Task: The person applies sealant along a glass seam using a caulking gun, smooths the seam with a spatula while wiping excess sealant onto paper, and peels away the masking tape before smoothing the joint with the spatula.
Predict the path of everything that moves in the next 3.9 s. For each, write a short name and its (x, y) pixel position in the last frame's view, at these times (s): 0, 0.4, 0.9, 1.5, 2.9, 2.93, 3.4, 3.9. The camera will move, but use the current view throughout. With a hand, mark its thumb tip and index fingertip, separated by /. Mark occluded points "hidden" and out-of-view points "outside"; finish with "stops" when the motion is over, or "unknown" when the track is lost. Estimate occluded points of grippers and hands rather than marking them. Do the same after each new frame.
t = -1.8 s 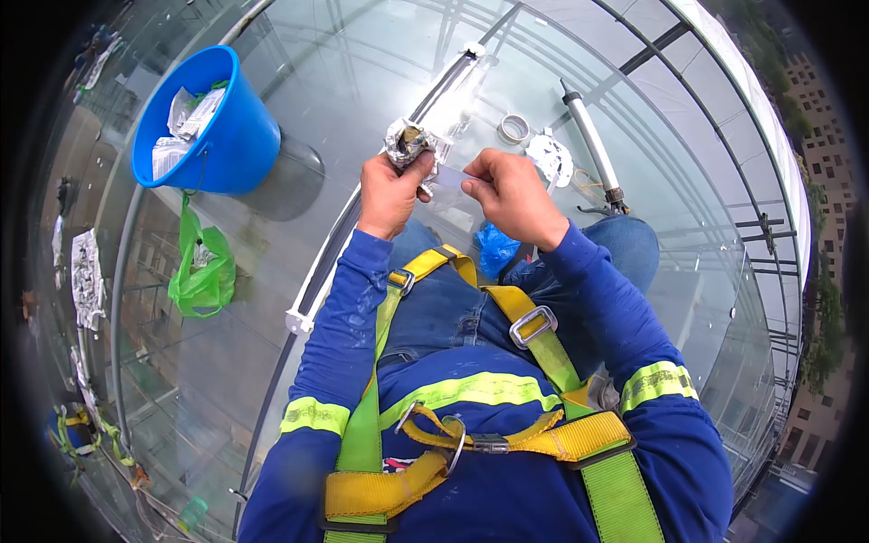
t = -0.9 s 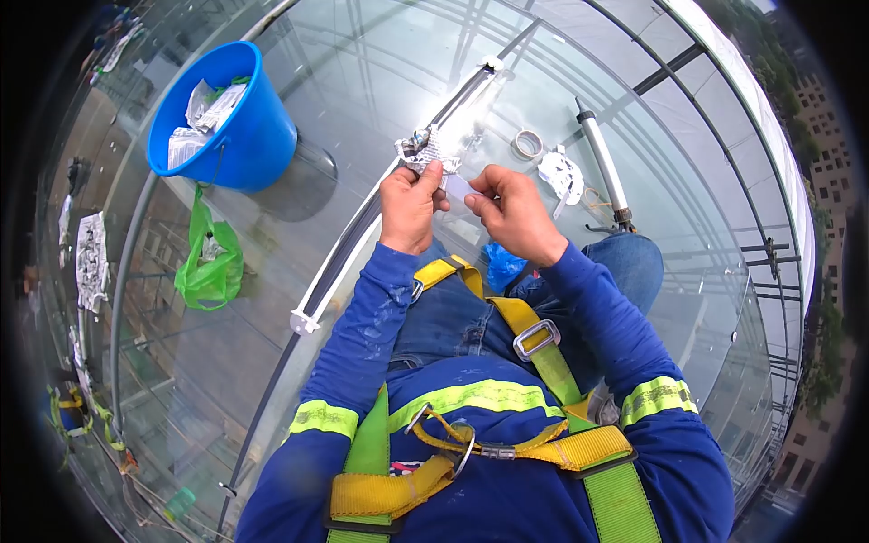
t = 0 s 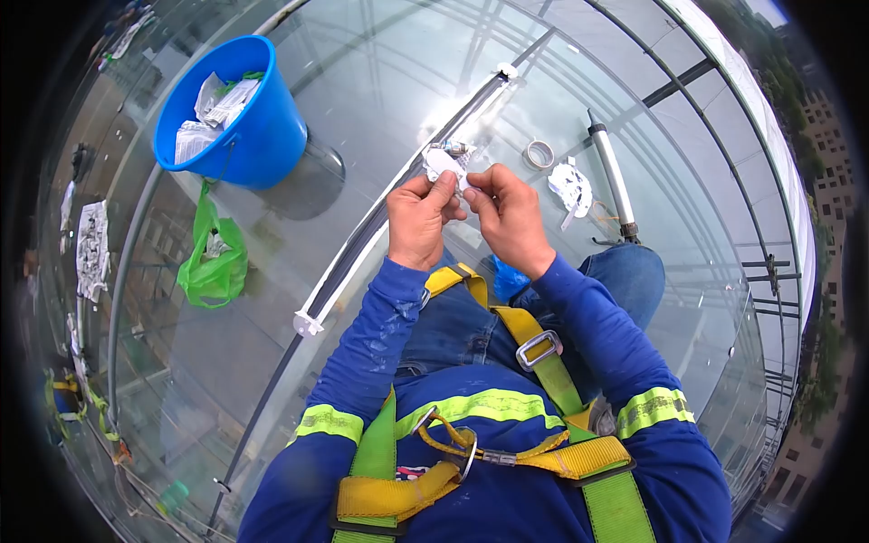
white plastic spatula: (449, 170) (438, 243) (487, 191) (559, 107) hidden hidden hidden hidden
sealant-stained crumpled paper: (445, 157) (398, 175) (207, 247) hidden hidden hidden hidden hidden
green plastic bag: (213, 262) (213, 262) (213, 262) (201, 268) (204, 282) stops
left hand: (448, 174)/(455, 178) (395, 187)/(399, 192) (206, 255)/(203, 255) (193, 266)/(171, 268) (285, 324)/(280, 329) (286, 322)/(281, 327) (290, 318)/(287, 322) (297, 318)/(294, 321)
right hand: (471, 192)/(475, 186) (464, 233)/(460, 223) (508, 196)/(501, 184) (599, 142)/(602, 126) (515, 89)/(510, 76) (515, 89)/(510, 76) (531, 110)/(528, 98) (545, 107)/(543, 96)

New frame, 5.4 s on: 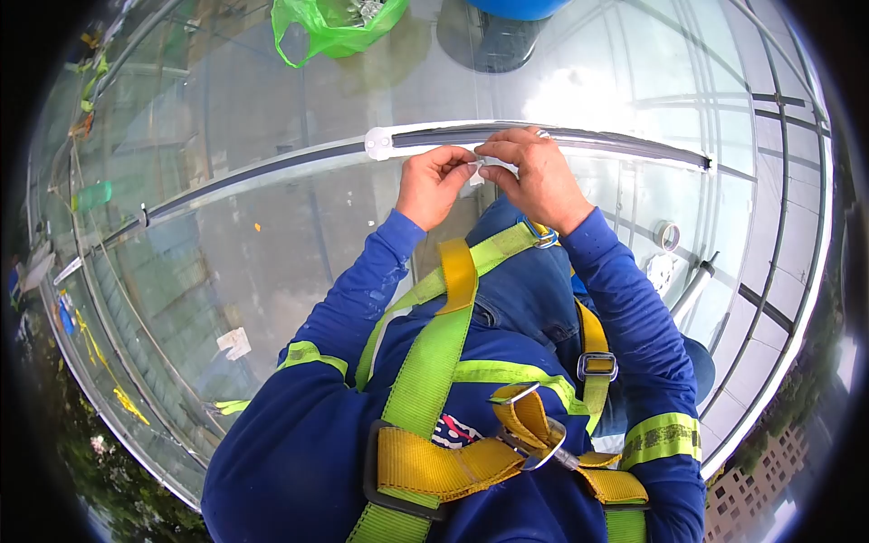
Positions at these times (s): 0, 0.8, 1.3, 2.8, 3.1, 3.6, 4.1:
long masking tape strip: (478, 163) (552, 150) (525, 146) (727, 167) (717, 229) (716, 258) (717, 267)
left hand: (472, 169)/(474, 161) (380, 155)/(384, 160) (382, 166)/(375, 168) (700, 108)/(696, 100) (652, 164)/(651, 156) (670, 186)/(670, 178) (698, 191)/(698, 188)
right hand: (492, 168)/(485, 155) (571, 144)/(571, 138) (563, 145)/(560, 137) (813, 247)/(817, 240) (820, 329)/(826, 324) (810, 341)/(815, 335) (816, 354)/(821, 349)

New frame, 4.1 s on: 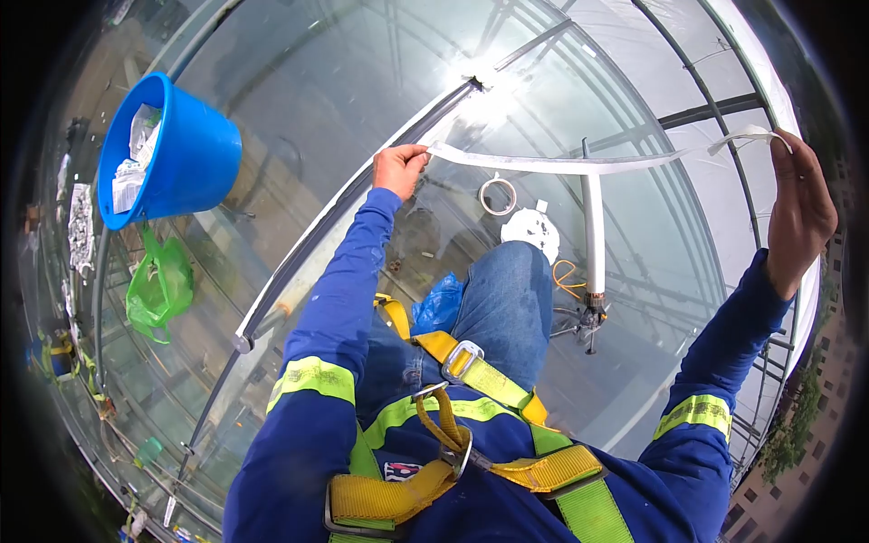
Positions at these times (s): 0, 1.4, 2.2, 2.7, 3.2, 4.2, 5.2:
long masking tape strip: (577, 166) (439, 4) (217, 48) (198, 72) (174, 61) (156, 287) (236, 164)
long masking tape strip: (342, 190) (342, 190) (342, 190) (363, 201) (361, 213) (291, 188) (177, 267)
left hand: (423, 157)/(425, 151) outside unknown
right hand: (780, 153)/(780, 133) outside (476, 71)/(480, 70) (472, 68)/(472, 70) (459, 68)/(463, 70) (83, 237)/(82, 225) unknown

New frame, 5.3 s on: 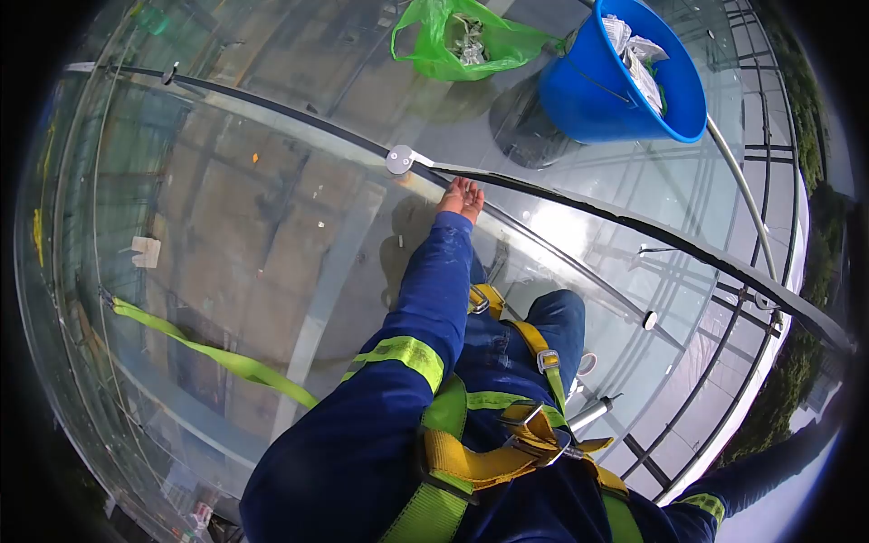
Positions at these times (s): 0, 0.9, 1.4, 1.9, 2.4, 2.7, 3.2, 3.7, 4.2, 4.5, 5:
long masking tape strip: (672, 250) (708, 237) (774, 210) (744, 94) outside outside outside (464, 40) (460, 42) (460, 42) (447, 35)
long masking tape strip: (638, 221) (682, 278) (607, 110) (596, 48) outside outside outside (447, 38) (446, 40) (446, 40) (437, 33)
left hand: (452, 184)/(458, 178) (493, 158)/(485, 155) (801, 104)/(796, 73) unknown

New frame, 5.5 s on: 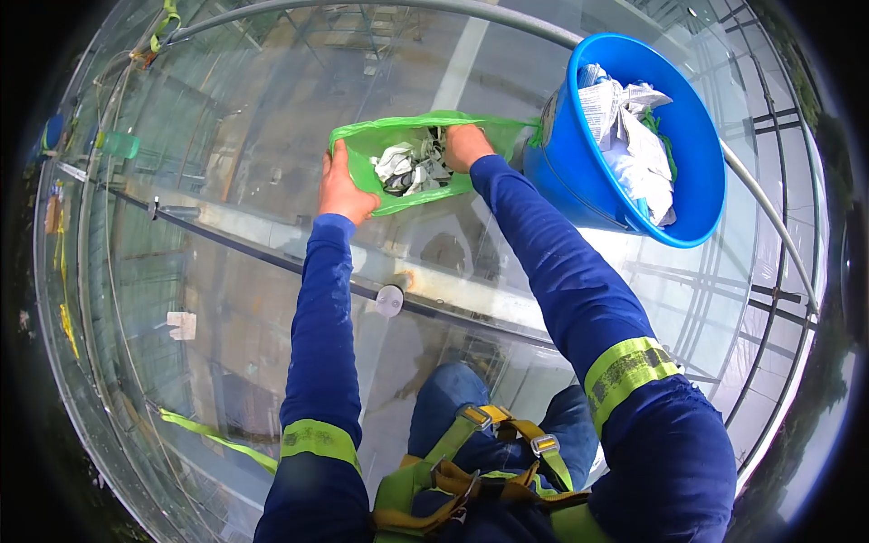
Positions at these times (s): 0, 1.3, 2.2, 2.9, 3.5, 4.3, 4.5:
piece of printed white paper: hidden (684, 137) (727, 147) (601, 535) (607, 542) (592, 537) (595, 535)
left hand: (370, 198)/(334, 140) (676, 175)/(675, 147) (707, 120)/(728, 128) (599, 531)/(607, 531) outside (590, 540)/(589, 537) (593, 534)/(591, 529)
right hand: (446, 149)/(443, 137) (672, 167)/(683, 144) (730, 194)/(760, 152) outside/(600, 537) (606, 539)/(607, 538) (581, 540)/(587, 542) outside/(590, 542)

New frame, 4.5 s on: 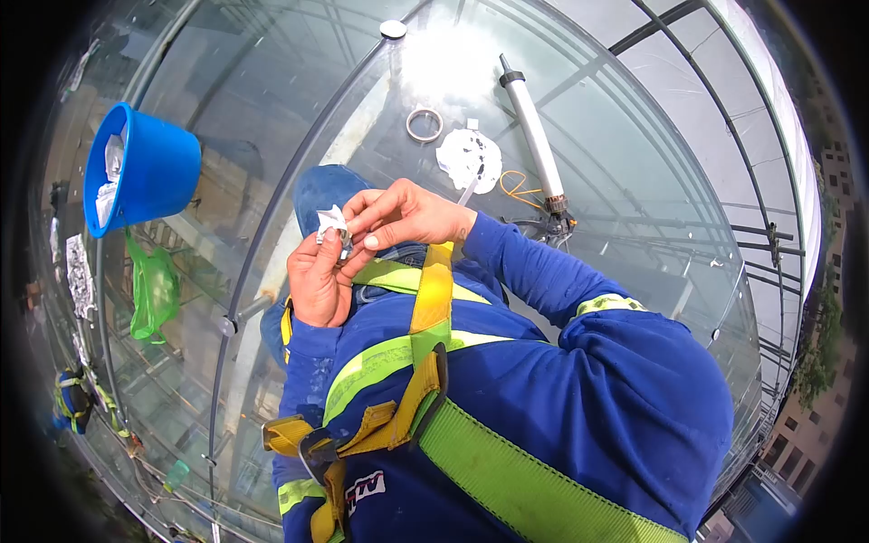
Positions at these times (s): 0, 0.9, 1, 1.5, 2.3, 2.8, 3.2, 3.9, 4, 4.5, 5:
piece of printed white paper: (334, 227) (302, 173) (307, 168) (288, 170) (236, 249) (247, 332) (244, 333) (243, 333) (243, 333) (248, 350) (249, 352)
thin metal blade: (468, 191) (459, 124) (426, 74) (379, 65) (322, 150) (214, 242) (219, 311) (226, 290) (227, 282) (281, 235) (263, 256)
left hand: (327, 232)/(348, 225) (298, 174)/(305, 175) (302, 172)/(310, 172) (281, 171)/(291, 171) (231, 253)/(239, 248) (246, 332)/(250, 328) (242, 335)/(246, 330) (241, 335)/(245, 329) (241, 335)/(245, 329) (246, 351)/(249, 346) (247, 355)/(251, 350)
right hand: (370, 242)/(350, 237) (444, 120)/(454, 116) (425, 83)/(430, 79) (381, 71)/(385, 67) (330, 155)/(333, 150) (220, 231)/(219, 234) (216, 298)/(218, 304) (223, 281)/(225, 285) (225, 273)/(225, 275) (283, 246)/(283, 233) (266, 270)/(266, 259)

